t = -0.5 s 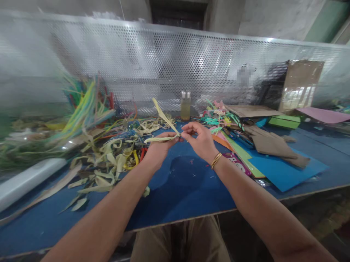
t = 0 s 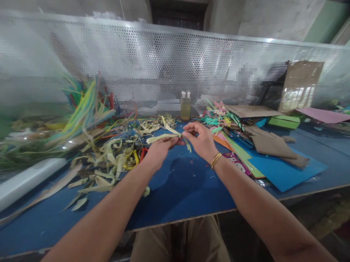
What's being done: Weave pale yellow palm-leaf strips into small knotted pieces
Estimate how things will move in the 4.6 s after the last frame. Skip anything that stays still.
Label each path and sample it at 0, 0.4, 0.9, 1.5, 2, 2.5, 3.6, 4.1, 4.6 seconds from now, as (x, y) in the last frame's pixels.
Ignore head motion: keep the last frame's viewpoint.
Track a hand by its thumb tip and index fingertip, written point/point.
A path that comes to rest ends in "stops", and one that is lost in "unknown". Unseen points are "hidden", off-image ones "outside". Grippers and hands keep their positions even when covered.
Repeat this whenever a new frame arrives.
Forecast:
knotted pale yellow palm-leaf piece: (178, 135) (179, 136) (179, 137) (181, 138) (180, 138) (179, 138) (178, 137) (177, 141) (182, 143)
left hand: (181, 138)/(181, 140) (180, 137)/(181, 142) (178, 135)/(180, 146) (181, 134)/(182, 145) (179, 139)/(179, 146) (179, 141)/(179, 146) (180, 139)/(180, 144) (183, 144)/(181, 144) (175, 143)/(178, 147)
right hand: (185, 134)/(185, 131) (185, 133)/(185, 131) (186, 133)/(183, 133) (187, 134)/(185, 132) (185, 134)/(184, 133) (184, 135)/(182, 135) (184, 134)/(183, 134) (180, 140)/(178, 140) (178, 140)/(180, 142)

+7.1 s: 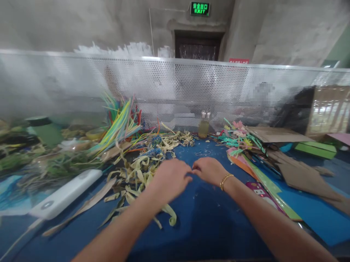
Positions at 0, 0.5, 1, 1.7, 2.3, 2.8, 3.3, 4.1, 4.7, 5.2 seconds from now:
pale cream palm-leaf strip: hidden hidden hidden hidden hidden hidden (169, 125) (210, 151) (193, 161) (190, 159)
left hand: (191, 180)/(191, 177) (153, 159)/(154, 145) (152, 146)/(153, 136) (148, 136)/(145, 139) unknown
right hand: (193, 172)/(193, 172) (193, 171)/(193, 172) (192, 173)/(191, 173) (190, 178)/(189, 177) (189, 179)/(189, 178) (188, 181)/(188, 179) (189, 176)/(189, 175) (212, 144)/(206, 148) (191, 165)/(194, 168) (195, 161)/(194, 163)

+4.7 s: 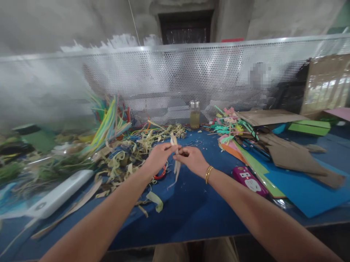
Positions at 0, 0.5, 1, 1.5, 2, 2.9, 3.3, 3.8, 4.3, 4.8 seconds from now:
pale cream palm-leaf strip: (176, 152) (175, 150) (174, 141) (180, 134) (169, 128) (181, 151) (195, 127) (192, 130) (196, 138) (190, 133)
pale yellow-green palm-leaf strip: hidden hidden hidden hidden (163, 147) (177, 156) (167, 140) (181, 143) (172, 151) (175, 151)
left hand: (179, 145)/(180, 150) (173, 152)/(172, 159) (147, 134)/(146, 140) unknown
right hand: (174, 156)/(178, 158) (179, 152)/(179, 154) (194, 146)/(193, 145) (184, 146)/(185, 149) (178, 148)/(178, 152) (178, 154)/(183, 153) (184, 145)/(188, 145) (181, 150)/(183, 149) (179, 156)/(180, 153) (178, 146)/(178, 145)

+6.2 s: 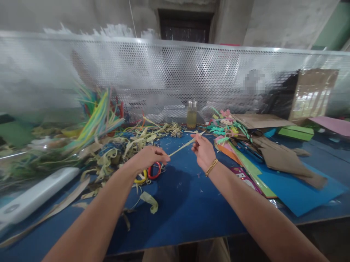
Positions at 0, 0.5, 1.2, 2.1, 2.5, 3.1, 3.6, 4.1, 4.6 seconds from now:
pale yellow-green palm-leaf strip: (183, 146) (194, 151) (191, 161) (194, 158) (200, 143) (184, 147) (179, 144) (191, 136) hidden
thin pale yellow palm-leaf strip: hidden (141, 138) (160, 135) (176, 144) (168, 140) (167, 149) (166, 158) (169, 146) (168, 147)
left hand: (170, 159)/(168, 162) (145, 146)/(140, 149) (159, 143)/(155, 145) (170, 154)/(167, 157) (166, 148)/(165, 150) (170, 149)/(167, 151) (172, 152)/(169, 155) (170, 150)/(167, 151) (171, 146)/(169, 148)
right hand: (196, 133)/(193, 136) (207, 128)/(203, 135) (184, 139)/(183, 143) (196, 134)/(195, 139) (199, 131)/(192, 134) (194, 133)/(190, 136) (194, 134)/(190, 136) (199, 131)/(196, 128) (175, 160)/(165, 158)

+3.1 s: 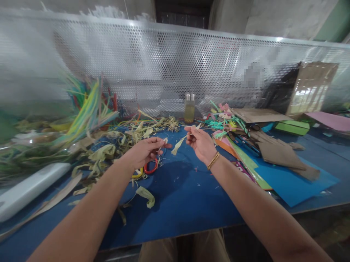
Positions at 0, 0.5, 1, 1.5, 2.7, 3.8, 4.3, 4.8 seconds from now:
pale yellow-green palm-leaf strip: (181, 141) (176, 138) (189, 130) hidden (189, 164) (182, 163) (185, 150) (192, 142)
thin pale yellow palm-leaf strip: (164, 143) (163, 153) (166, 140) (165, 141) (163, 138) (168, 140) (170, 139) (169, 144)
left hand: (166, 143)/(163, 146) (169, 146)/(165, 149) (167, 144)/(164, 146) (168, 140)/(166, 143) (171, 140)/(171, 144) (173, 144)/(169, 148) (171, 143)/(168, 145) (132, 128)/(128, 135)
right hand: (191, 126)/(187, 130) (192, 128)/(187, 130) (196, 124)/(194, 122) (172, 155)/(161, 152) (174, 147)/(175, 144) (169, 150)/(169, 151) (172, 142)/(175, 142) (198, 124)/(197, 128)

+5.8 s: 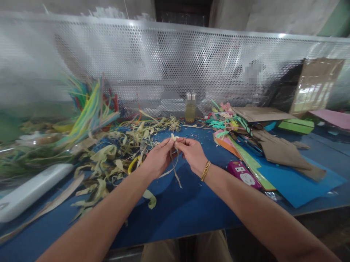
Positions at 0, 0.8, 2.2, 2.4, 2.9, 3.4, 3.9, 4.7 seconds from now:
pale yellow-green palm-leaf strip: (177, 154) (174, 147) (173, 152) (169, 153) (176, 141) (182, 135) (178, 142) (175, 147)
thin pale yellow palm-leaf strip: (171, 151) (172, 149) (178, 154) (175, 155) (181, 143) (187, 137) (182, 143) (180, 148)
left hand: (178, 140)/(180, 141) (178, 146)/(174, 155) (166, 138)/(164, 141) (174, 144)/(173, 144) (167, 148)/(166, 149) (151, 142)/(148, 145) (124, 150)/(126, 144) (119, 136)/(122, 139)
right hand: (175, 143)/(176, 146) (177, 137)/(177, 139) (180, 136)/(183, 139) (177, 140)/(178, 142) (189, 128)/(190, 129) (198, 122)/(200, 125) (189, 127)/(192, 130) (185, 132)/(187, 135)

